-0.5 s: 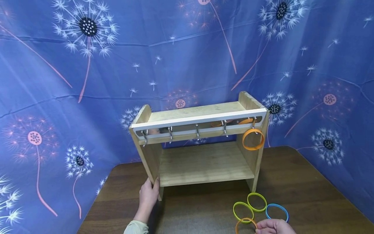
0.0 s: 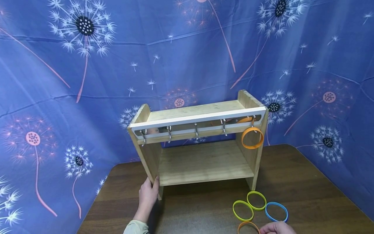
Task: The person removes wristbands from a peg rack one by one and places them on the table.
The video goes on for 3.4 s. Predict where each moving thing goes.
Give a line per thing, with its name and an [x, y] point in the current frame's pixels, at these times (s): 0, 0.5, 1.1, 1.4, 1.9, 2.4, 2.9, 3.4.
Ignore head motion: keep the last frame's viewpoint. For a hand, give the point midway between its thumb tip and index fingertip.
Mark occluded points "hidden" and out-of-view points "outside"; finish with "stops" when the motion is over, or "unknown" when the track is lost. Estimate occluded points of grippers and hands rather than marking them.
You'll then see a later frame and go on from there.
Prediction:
orange wristband: [252, 138] [252, 138] [252, 138] [252, 138] [252, 138] [252, 139] [252, 139] [254, 149]

